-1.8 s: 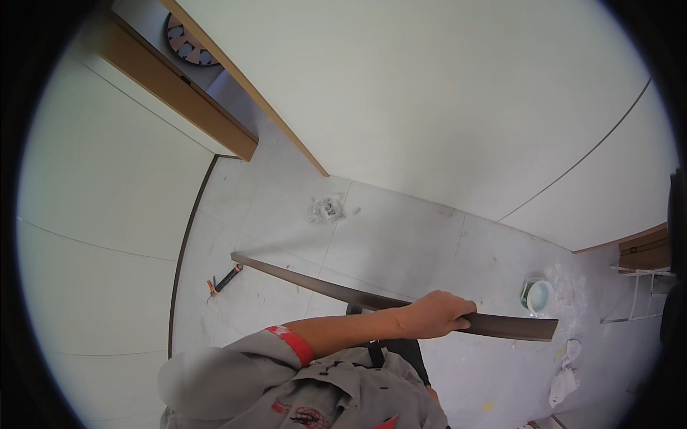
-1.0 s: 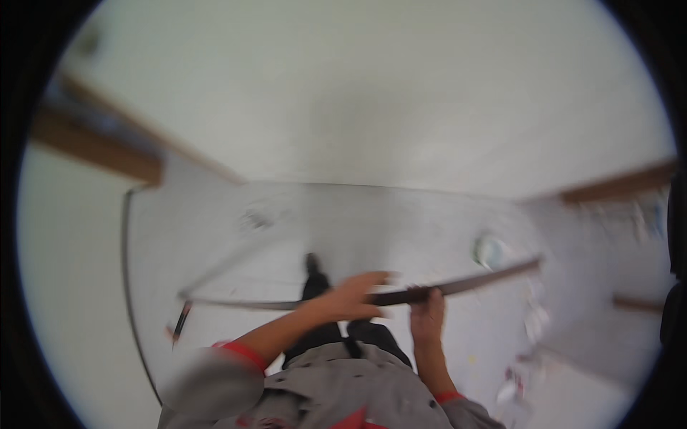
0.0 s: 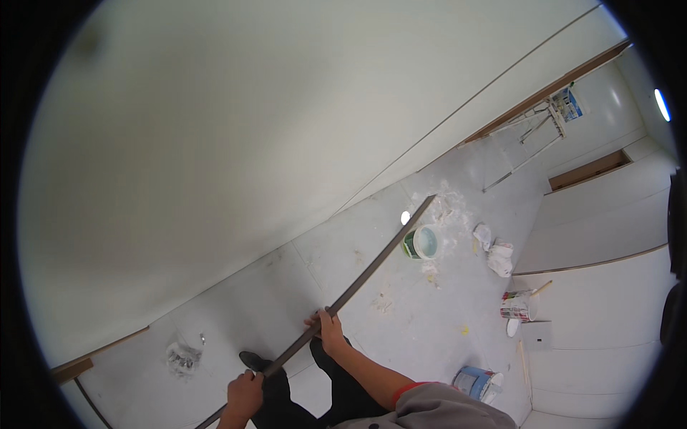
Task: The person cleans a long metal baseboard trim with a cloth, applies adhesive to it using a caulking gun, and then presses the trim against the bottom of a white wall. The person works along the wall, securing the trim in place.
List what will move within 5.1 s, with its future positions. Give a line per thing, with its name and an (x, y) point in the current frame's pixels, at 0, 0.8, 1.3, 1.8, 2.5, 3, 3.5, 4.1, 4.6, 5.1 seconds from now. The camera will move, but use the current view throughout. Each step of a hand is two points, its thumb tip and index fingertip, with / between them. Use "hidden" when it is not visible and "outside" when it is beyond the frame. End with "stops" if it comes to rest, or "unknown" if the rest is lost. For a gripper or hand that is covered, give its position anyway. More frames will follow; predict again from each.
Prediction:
long brown metal baseboard trim: (308, 335) (296, 257) (306, 240) (285, 245) (276, 255) (254, 258) (242, 265) (233, 268) (233, 270) (247, 259)
left hand: (257, 386)/(257, 380) (241, 303)/(240, 300) (249, 279)/(248, 277) (249, 273)/(249, 271) (210, 284)/(206, 285) (176, 285)/(171, 288) (172, 289)/(167, 295) (173, 287)/(166, 292) (170, 286)/(163, 291) (161, 298)/(158, 298)
right hand: (320, 309)/(319, 310) (311, 239)/(314, 239) (318, 228)/(325, 222) (293, 239)/(295, 237) (322, 232)/(322, 232) (320, 228)/(321, 230) (305, 253)/(306, 241) (261, 259)/(261, 257) (263, 260)/(263, 257) (272, 251)/(275, 245)

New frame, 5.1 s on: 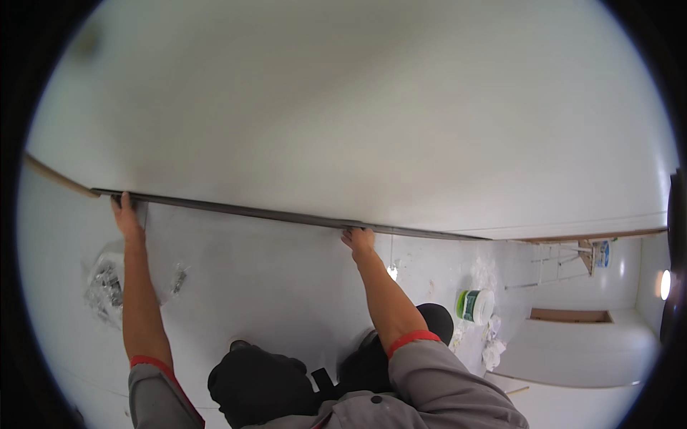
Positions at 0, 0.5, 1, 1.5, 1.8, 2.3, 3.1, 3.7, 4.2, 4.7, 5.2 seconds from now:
long brown metal baseboard trim: (317, 221) (324, 219) (338, 222) (336, 250) (323, 253) (311, 257) (314, 255) (296, 260) (276, 264) stops
clear plastic bag of metal clips: (107, 284) (107, 284) (107, 284) (107, 284) (107, 284) (107, 284) (105, 327) (113, 320) (111, 309) stops
left hand: (123, 191)/(116, 190) (116, 198)/(118, 199) (126, 193)/(123, 196) (164, 214)/(161, 218) (154, 224)/(151, 219) (153, 240)/(147, 243) (122, 302)/(126, 304) (144, 310)/(131, 300) (355, 369)/(344, 353) (381, 423)/(361, 412) outside
right hand: (351, 230)/(353, 224) (351, 220)/(350, 220) (360, 233)/(361, 227) (369, 260)/(371, 238) (360, 265)/(359, 244) (343, 270)/(341, 252) (296, 266)/(293, 252) (319, 275)/(315, 247) (338, 252)/(329, 238) (460, 299)/(454, 285) outside

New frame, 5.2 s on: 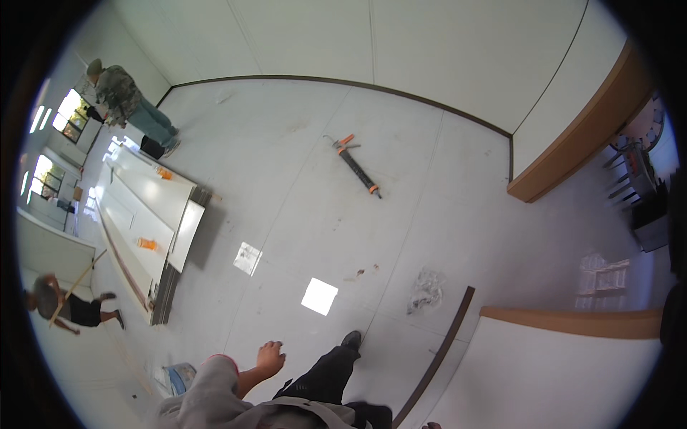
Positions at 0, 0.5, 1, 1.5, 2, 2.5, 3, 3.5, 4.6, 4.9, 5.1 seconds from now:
black and orange caulking gun: (355, 167) (355, 167) (355, 167) (346, 166) (374, 135) (394, 105) (419, 110) (448, 61) (421, 337) (423, 326) (449, 339)
left hand: (283, 356)/(280, 346) (307, 215)/(302, 211) (349, 170)/(343, 171) (350, 164)/(346, 169) (375, 139)/(375, 138) (393, 116)/(396, 111) (405, 101)/(422, 105) (436, 58)/(454, 67) (411, 308)/(414, 317) (445, 297)/(446, 311) (471, 304)/(465, 319)
right hand: (424, 427)/(429, 424) (422, 247)/(425, 243) (386, 204)/(392, 206) (378, 200)/(382, 198) (383, 210)/(384, 213) (360, 249)/(369, 255) (445, 153)/(485, 167) (408, 67)/(404, 77) (326, 380)/(345, 378) (324, 372)/(340, 376) (341, 400)/(359, 399)

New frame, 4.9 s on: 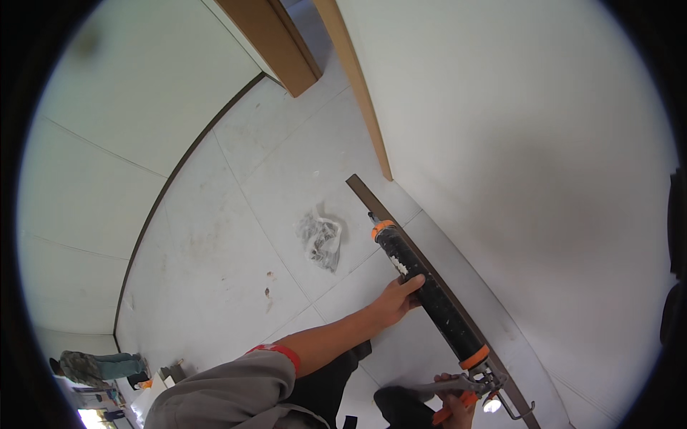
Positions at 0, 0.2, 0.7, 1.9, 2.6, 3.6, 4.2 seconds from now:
black and orange caulking gun: (435, 304) (468, 285) (436, 224) (437, 220) (469, 264) (481, 297) (493, 309)
left hand: (421, 276)/(427, 276) (441, 256)/(445, 263) (407, 208)/(413, 213) (413, 208)/(418, 214) (457, 257)/(457, 261) (457, 284)/(463, 289) (468, 294)/(472, 303)
right hand: (448, 396)/(450, 381) (486, 388)/(484, 372) (471, 295)/(466, 282) (470, 276)/(463, 274) (509, 335)/(499, 332) (506, 348)/(498, 344) (514, 351)/(506, 350)

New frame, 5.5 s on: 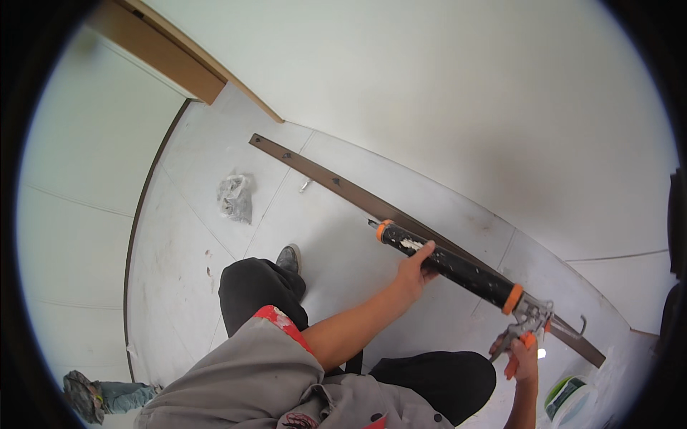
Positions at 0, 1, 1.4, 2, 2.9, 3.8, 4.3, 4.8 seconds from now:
long brown metal baseboard trim: (424, 232) (424, 232) (424, 232) (424, 232) (424, 232) (424, 232) (422, 246) (411, 241)
black and orange caulking gun: (458, 269) (475, 287) (502, 345) (507, 357) (510, 355) (548, 358) (549, 354) (540, 353)
left hand: (431, 243)/(433, 248) (445, 248)/(453, 258) (492, 310)/(488, 317) (505, 323)/(497, 330) (512, 321)/(499, 335) (523, 344)/(506, 339) (423, 272)/(434, 237) (426, 266)/(440, 230)
right hand: (512, 344)/(506, 336) (504, 373)/(499, 370) outside/(504, 427) outside outside outside/(511, 428) (514, 426)/(510, 418) outside/(500, 420)

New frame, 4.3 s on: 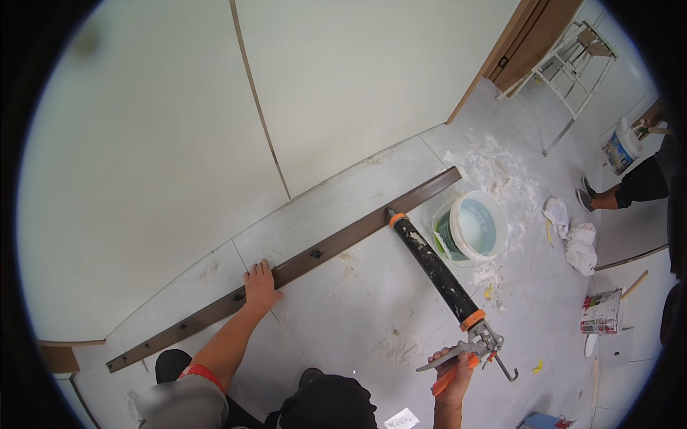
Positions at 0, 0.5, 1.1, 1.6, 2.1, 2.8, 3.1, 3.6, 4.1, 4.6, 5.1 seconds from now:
long brown metal baseboard trim: (249, 293) (239, 298) (247, 294) (244, 300) (236, 313) (232, 323) (235, 319) (237, 322) stops
black and orange caulking gun: (440, 276) (431, 282) (429, 285) (430, 280) (445, 273) (442, 277) (436, 278) (429, 285) (415, 287) (416, 290) (404, 296)
left hand: (282, 295)/(265, 262) (279, 289)/(265, 254) (270, 295)/(265, 276) (245, 313)/(239, 296) (236, 323)/(230, 309) (232, 331)/(228, 319) (234, 327)/(231, 315) (237, 327)/(234, 318) (238, 322)/(235, 314) stops
right hand: (466, 353)/(456, 348) (460, 361)/(448, 356) (459, 362)/(445, 357) (461, 360)/(450, 352) (460, 345)/(455, 337) (463, 346)/(455, 339) (460, 352)/(453, 343) (448, 353)/(446, 342) (448, 361)/(440, 353) (478, 357)/(448, 342) (470, 345)/(449, 340)

